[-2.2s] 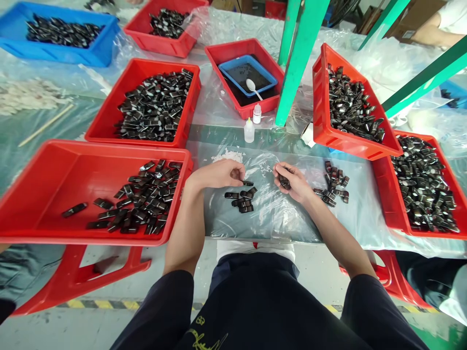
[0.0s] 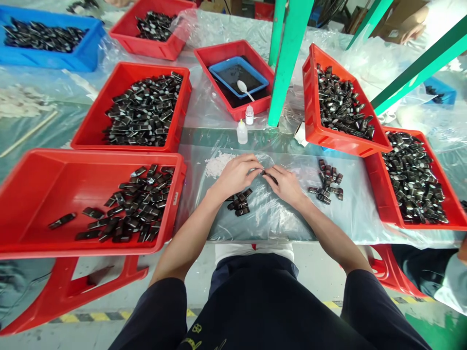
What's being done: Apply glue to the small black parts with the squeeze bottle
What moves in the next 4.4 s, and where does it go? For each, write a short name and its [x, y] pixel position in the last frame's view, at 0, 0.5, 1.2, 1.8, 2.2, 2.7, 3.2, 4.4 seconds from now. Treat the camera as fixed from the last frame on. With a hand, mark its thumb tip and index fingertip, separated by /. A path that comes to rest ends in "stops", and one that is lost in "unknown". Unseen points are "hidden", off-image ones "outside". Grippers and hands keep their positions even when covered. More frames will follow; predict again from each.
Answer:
handful of small black parts: [274, 181] [277, 181] [281, 178] [277, 175] [278, 174] stops
small black plastic part: hidden hidden [239, 182] [257, 167] [261, 168] [267, 163] stops
left hand: [261, 169]/[263, 172] [263, 162]/[264, 158] [247, 192]/[244, 189] [261, 168]/[265, 166] [263, 168]/[268, 167] [255, 171]/[256, 173] [254, 172]/[256, 173] [266, 164]/[265, 159]
right hand: [262, 174]/[262, 177] [271, 161]/[267, 170] [274, 161]/[276, 168] [263, 172]/[264, 169] [264, 172]/[265, 169] [268, 166]/[271, 170] stops

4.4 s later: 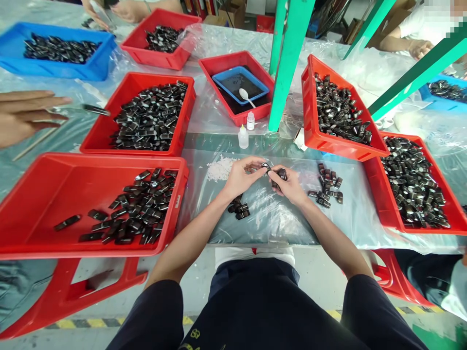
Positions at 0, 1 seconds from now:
left hand: [267, 168]/[265, 163] [240, 196]/[237, 192]

